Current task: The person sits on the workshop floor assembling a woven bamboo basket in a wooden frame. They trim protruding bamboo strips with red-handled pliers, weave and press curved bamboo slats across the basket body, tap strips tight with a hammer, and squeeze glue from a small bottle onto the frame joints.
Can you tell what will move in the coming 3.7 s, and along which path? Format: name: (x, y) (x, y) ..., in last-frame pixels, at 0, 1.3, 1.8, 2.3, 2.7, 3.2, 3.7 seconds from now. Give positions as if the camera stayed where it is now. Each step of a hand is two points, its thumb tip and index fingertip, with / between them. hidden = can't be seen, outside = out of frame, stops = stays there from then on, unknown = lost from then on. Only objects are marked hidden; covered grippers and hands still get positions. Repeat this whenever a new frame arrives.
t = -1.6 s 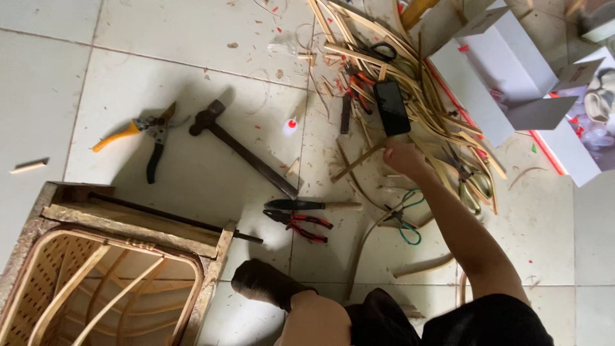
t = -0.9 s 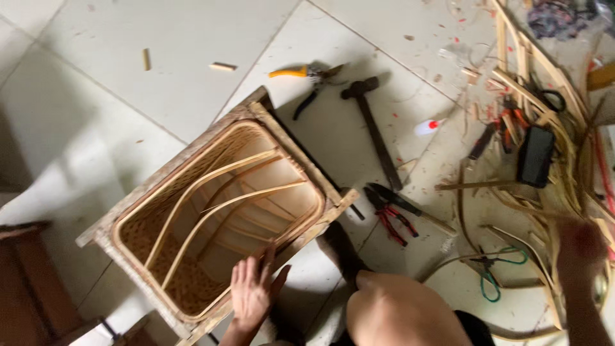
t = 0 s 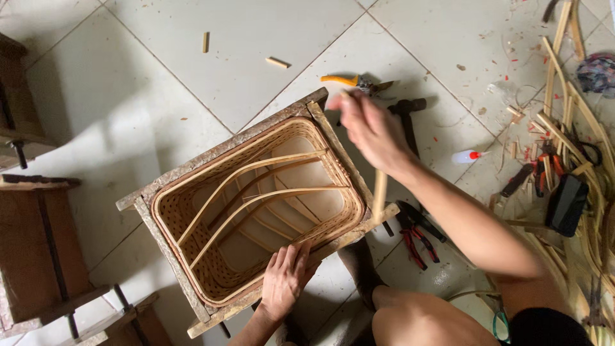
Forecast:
bamboo strip: (380, 187) (316, 190) (315, 183) (313, 181) (314, 183) stops
left hand: (310, 266)/(305, 238) (269, 183)/(274, 170) (287, 196)/(290, 187) (246, 165)/(246, 154) (255, 150)/(248, 140) (256, 137)/(256, 132) (255, 133)/(254, 127)
right hand: (348, 102)/(332, 112) (275, 125)/(274, 132) (277, 124)/(278, 132) (274, 121)/(278, 131) (282, 138)/(278, 120) (275, 138)/(275, 129) (279, 144)/(271, 123)

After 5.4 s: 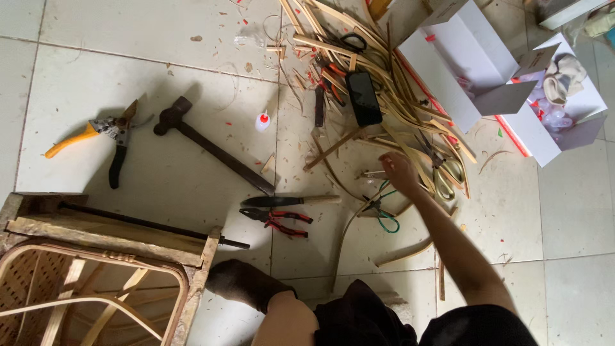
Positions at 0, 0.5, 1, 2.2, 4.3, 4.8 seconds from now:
bamboo strip: hidden (403, 145) hidden (90, 288) hidden (22, 326)
right hand: (379, 159)/(376, 158) (385, 165)/(381, 161) (407, 185)/(412, 188) outside (382, 111)/(384, 102) (407, 131)/(409, 125)

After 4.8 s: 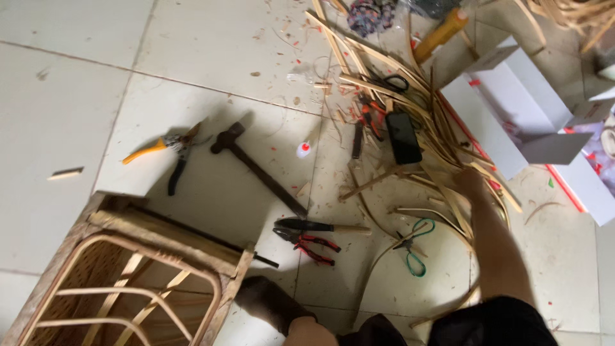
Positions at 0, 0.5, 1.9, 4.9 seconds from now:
bamboo strip: hidden (341, 167) (94, 331) hidden
right hand: (450, 170)/(453, 165) (324, 110)/(320, 104) (64, 291)/(56, 274) (459, 178)/(459, 168)

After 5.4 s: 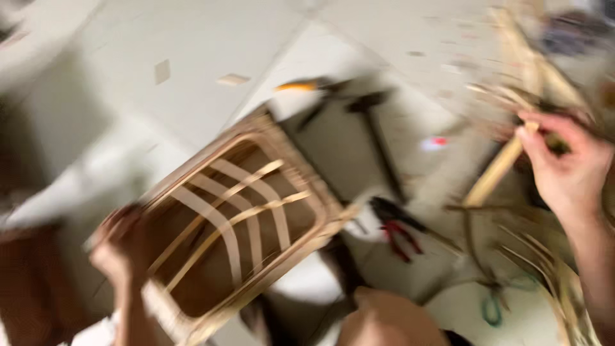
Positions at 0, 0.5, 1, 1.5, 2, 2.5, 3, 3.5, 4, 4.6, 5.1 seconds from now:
bamboo strip: (498, 168) (201, 227) (182, 239) (186, 237) (214, 225) (221, 224) (190, 224) stops
dark-handled hammer: (379, 149) (379, 149) (379, 149) (379, 149) (379, 149) (379, 149) (379, 149) (379, 149) (379, 149) (383, 130) (389, 130)
left hand: (135, 216)/(133, 212) (162, 196)/(156, 192) (166, 195)/(161, 188) (166, 194)/(161, 186) (167, 191)/(164, 185) (168, 191)/(164, 186) (191, 278)/(169, 256) (212, 287)/(178, 255) (202, 280)/(178, 258) (202, 306)/(179, 281) (196, 290)/(183, 274)
right hand: (524, 134)/(524, 127) (167, 170)/(166, 176) (157, 180)/(161, 187) (157, 182)/(164, 184) (192, 192)/(185, 184) (200, 196)/(202, 198) (281, 165)/(270, 157) (326, 192)/(319, 189) (296, 220)/(288, 218) (387, 152)/(394, 134) (372, 128)/(374, 128)

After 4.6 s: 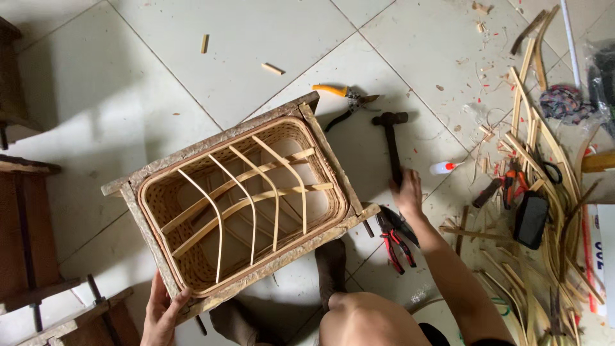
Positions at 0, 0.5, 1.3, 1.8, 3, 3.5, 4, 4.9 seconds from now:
dark-handled hammer: (393, 154) (401, 155) (237, 247) (234, 260) (261, 263) (356, 233) (397, 224) (386, 201)
left hand: (188, 292)/(166, 262) (184, 274)/(170, 256) (172, 252)/(180, 236) (171, 252)/(182, 237) (165, 254)/(179, 240) (202, 265)/(177, 244) (196, 277)/(174, 254) (197, 281)/(175, 260)
right hand: (392, 175)/(402, 160) (386, 150)/(387, 150) (261, 256)/(262, 243) (254, 264)/(254, 252) (280, 268)/(277, 252) (363, 245)/(364, 233) (396, 232)/(398, 228) (386, 210)/(391, 208)

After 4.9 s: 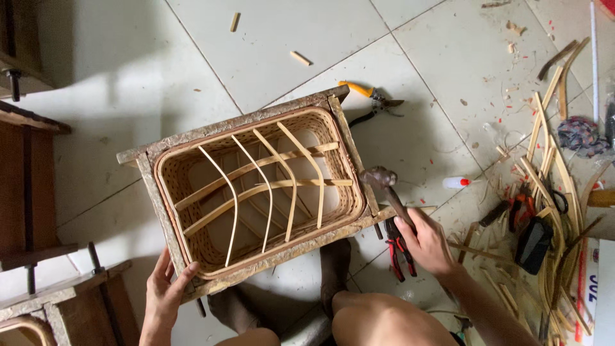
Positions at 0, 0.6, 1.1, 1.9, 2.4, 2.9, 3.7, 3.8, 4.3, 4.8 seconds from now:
dark-handled hammer: (401, 211) (381, 157) (366, 149) (324, 136) (300, 137) (250, 145) (399, 147) (393, 158) stops
left hand: (195, 267)/(174, 242) (197, 266)/(175, 241) (198, 266)/(177, 241) (202, 262)/(180, 238) (206, 257)/(184, 233) (206, 256)/(185, 230) (242, 154)/(247, 133) (262, 140)/(266, 125) (255, 141)/(259, 139) (265, 136)/(269, 131)
right hand: (398, 220)/(402, 219) (377, 166)/(382, 168) (364, 151)/(372, 156) (321, 140)/(327, 142) (296, 144)/(301, 144) (251, 154)/(257, 156) (390, 137)/(399, 133) (385, 146)/(395, 141) (385, 154)/(397, 144) (382, 268)/(400, 244)

